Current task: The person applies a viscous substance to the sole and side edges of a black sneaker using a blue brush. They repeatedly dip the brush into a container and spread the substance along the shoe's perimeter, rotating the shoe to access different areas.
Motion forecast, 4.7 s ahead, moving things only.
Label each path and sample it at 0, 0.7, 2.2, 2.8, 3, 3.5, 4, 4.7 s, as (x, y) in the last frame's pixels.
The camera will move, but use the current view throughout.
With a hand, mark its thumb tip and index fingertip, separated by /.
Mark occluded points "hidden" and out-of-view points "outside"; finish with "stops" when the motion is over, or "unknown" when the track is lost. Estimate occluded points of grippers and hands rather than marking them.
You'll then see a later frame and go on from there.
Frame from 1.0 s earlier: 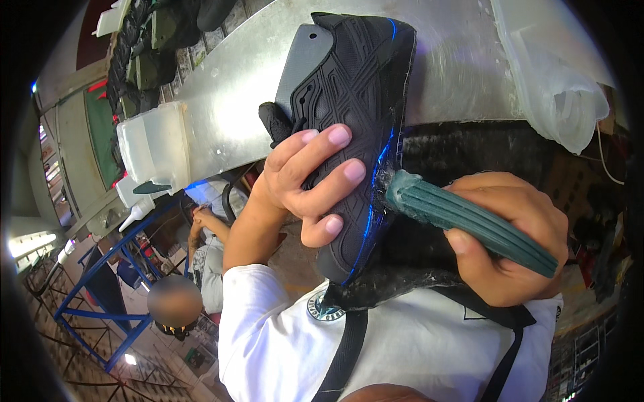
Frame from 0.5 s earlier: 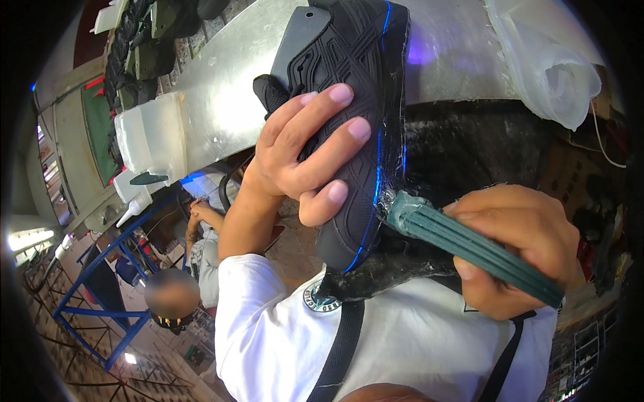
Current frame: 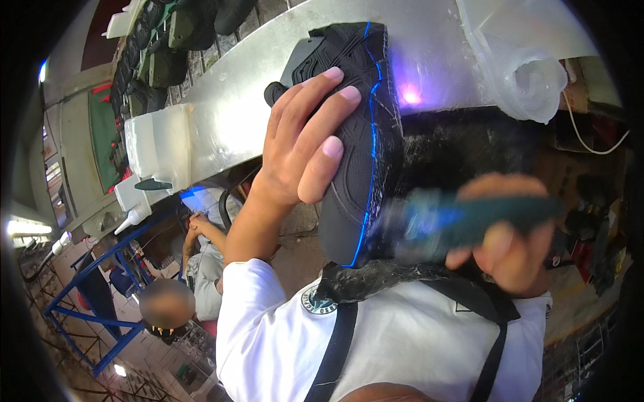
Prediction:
black sneaker: (352, 131) (363, 126) (433, 62) (349, 22) (327, 21) (341, 11) (342, 20) (333, 30)
blue-green brush: (463, 221) (501, 159) (623, 233) (500, 59) (501, 117) (529, 46) (482, 70) (450, 87)
left hand: (349, 138)/(343, 122) (354, 125)/(350, 116) (390, 99)/outside (348, 113)/outside (331, 130)/outside (326, 106)/outside (343, 84)/outside (350, 66)/outside
right hand: (487, 235)/(468, 205) (513, 177)/(500, 131) unknown

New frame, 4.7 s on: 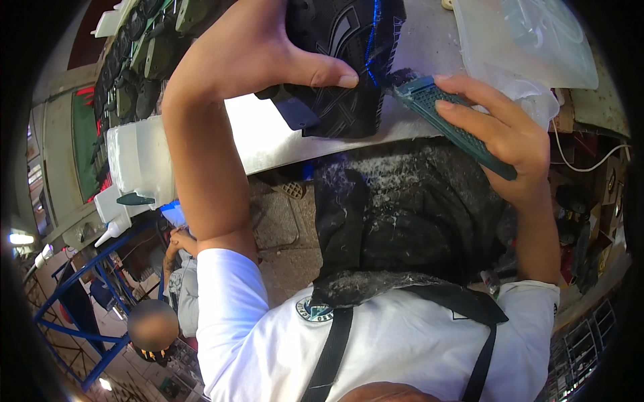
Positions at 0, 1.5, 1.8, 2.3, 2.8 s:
black sneaker: (342, 55) (335, 30) (305, 44) (274, 69) (345, 114)
blue-green brush: (451, 121) (522, 4) (576, 51) (544, 123) (521, 174)
left hand: (359, 98)/outside (346, 118)/outside (323, 147)/(289, 19) (320, 150)/(255, 69) (298, 135)/(288, 33)
right hand: (461, 131)/(448, 104) (533, 14)/outside unknown

